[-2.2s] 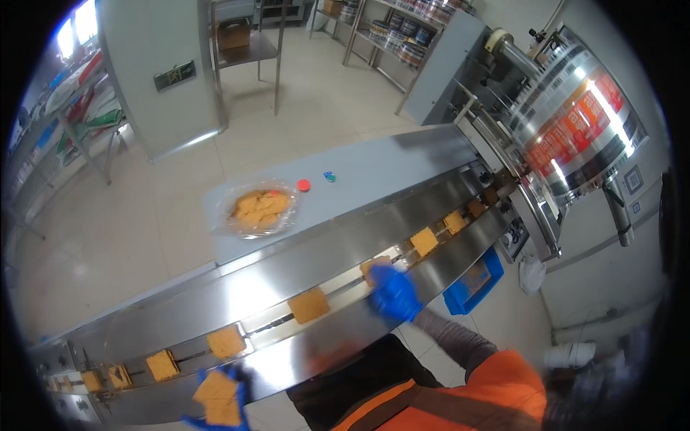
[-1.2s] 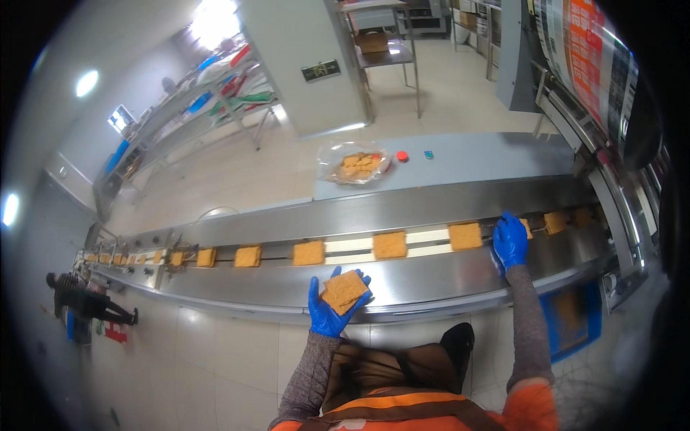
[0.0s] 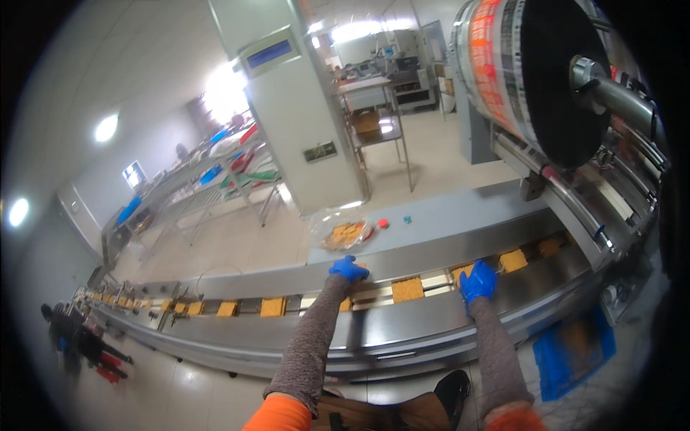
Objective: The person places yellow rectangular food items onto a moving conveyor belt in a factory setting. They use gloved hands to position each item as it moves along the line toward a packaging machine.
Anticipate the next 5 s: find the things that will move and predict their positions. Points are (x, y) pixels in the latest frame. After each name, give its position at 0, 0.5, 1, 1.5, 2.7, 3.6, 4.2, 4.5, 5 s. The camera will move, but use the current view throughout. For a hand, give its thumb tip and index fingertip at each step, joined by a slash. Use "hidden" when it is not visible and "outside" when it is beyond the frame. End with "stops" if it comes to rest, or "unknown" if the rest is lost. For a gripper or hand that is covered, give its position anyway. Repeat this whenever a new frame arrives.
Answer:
small stack of yellow crackers: (360, 268) (379, 265) stops
left hand: (368, 274)/(357, 262) (377, 248)/(355, 240) (256, 316)/(235, 315) (263, 315)/(244, 312) (270, 308)/(239, 302) (313, 298)/(292, 287) (271, 308)/(257, 306) (278, 305)/(270, 303) (281, 308)/(268, 307)
right hand: (466, 275)/(480, 267) (468, 275)/(478, 274) (474, 271)/(485, 260) (486, 267)/(495, 265) (479, 266)/(488, 260) (481, 266)/(488, 265) (483, 263)/(490, 259) (484, 266)/(491, 267) (487, 264)/(493, 262)

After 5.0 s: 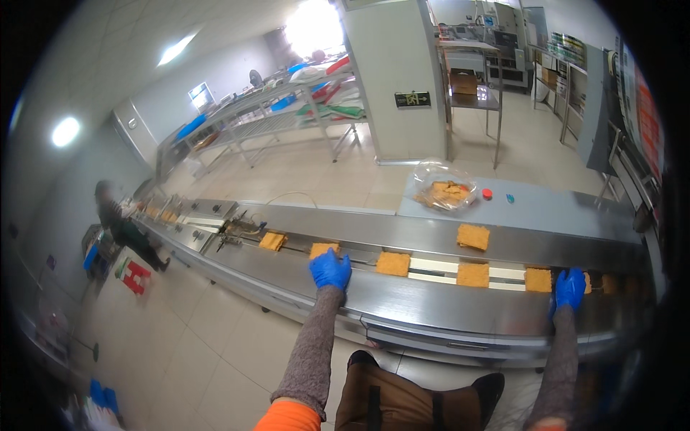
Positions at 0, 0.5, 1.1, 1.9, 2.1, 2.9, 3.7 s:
small stack of yellow crackers: (473, 237) (473, 237) (473, 237) (473, 237) (473, 237) (470, 262) (569, 281)
right hand: (564, 271)/(570, 271) (565, 272)/(573, 272) (563, 271)/(569, 273) (564, 270)/(571, 268) (559, 267)/(570, 257) (462, 270)/(472, 253) (569, 283)/(583, 280)

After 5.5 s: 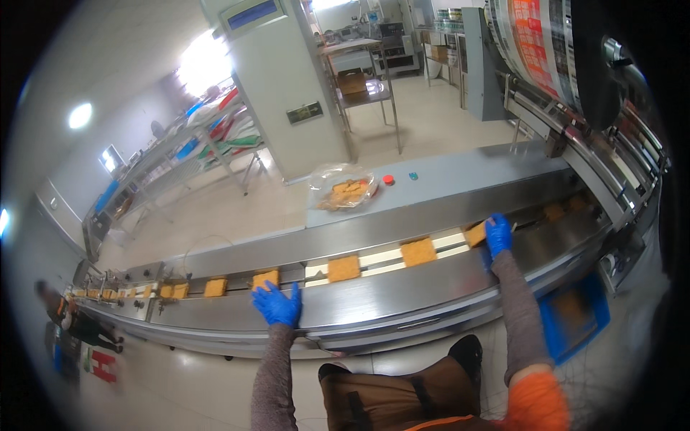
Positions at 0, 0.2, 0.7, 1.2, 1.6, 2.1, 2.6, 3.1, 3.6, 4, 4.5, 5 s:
yellow rectangular cracker: (478, 234) (483, 223) (485, 232) (478, 234) (488, 231) (483, 232) (475, 236) (484, 236) (465, 243) (442, 261) (455, 272) hidden
tall stack of yellow crackers: hidden hidden hidden hidden hidden (164, 324) (170, 318) (195, 311) (288, 312) (340, 294) (463, 257) (414, 248)
left hand: (296, 286)/(265, 282) (367, 309)/(331, 280) (346, 240)/(309, 231) (416, 229)/(392, 207) (443, 278)/(431, 242) (317, 314)/(288, 293) (196, 317)/(172, 312) (199, 317)/(188, 307) (298, 325)/(278, 285) (349, 309)/(330, 268) (452, 278)/(457, 239) (406, 265)/(408, 220)
right hand: (487, 219)/(489, 217) (498, 213)/(497, 212) (496, 221)/(496, 218) (491, 223)/(490, 222) (495, 221)/(492, 219) (493, 221)/(489, 219) (490, 223)/(487, 220) (493, 225)/(491, 225) (480, 231)/(479, 230) (466, 241)/(468, 240) (481, 237)/(489, 235) (473, 232)/(480, 231)

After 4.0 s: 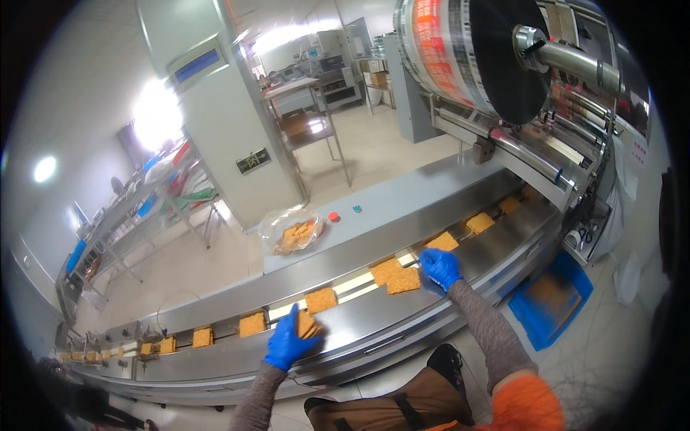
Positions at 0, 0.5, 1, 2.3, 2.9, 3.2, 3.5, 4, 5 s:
yellow rectangular cracker: (403, 280) (418, 288) hidden hidden hidden hidden hidden hidden hidden
tall stack of yellow crackers: (307, 325) (419, 273) (372, 274) (332, 256) stops
left hand: (321, 338)/(297, 303) (414, 294)/(413, 258) (368, 290)/(363, 249) (439, 324)/(434, 288) (383, 343)/(381, 313) (316, 322)/(296, 301) (291, 330)/(276, 316) (239, 331)/(219, 328) (236, 330)/(224, 328)
right hand: (423, 258)/(425, 256) (438, 250)/(446, 247) (429, 248)/(436, 245) (437, 242)/(446, 241) (423, 287)/(427, 254) (441, 243)/(448, 230) (425, 248)/(435, 241) (431, 241)/(440, 235) (435, 240)/(443, 239)

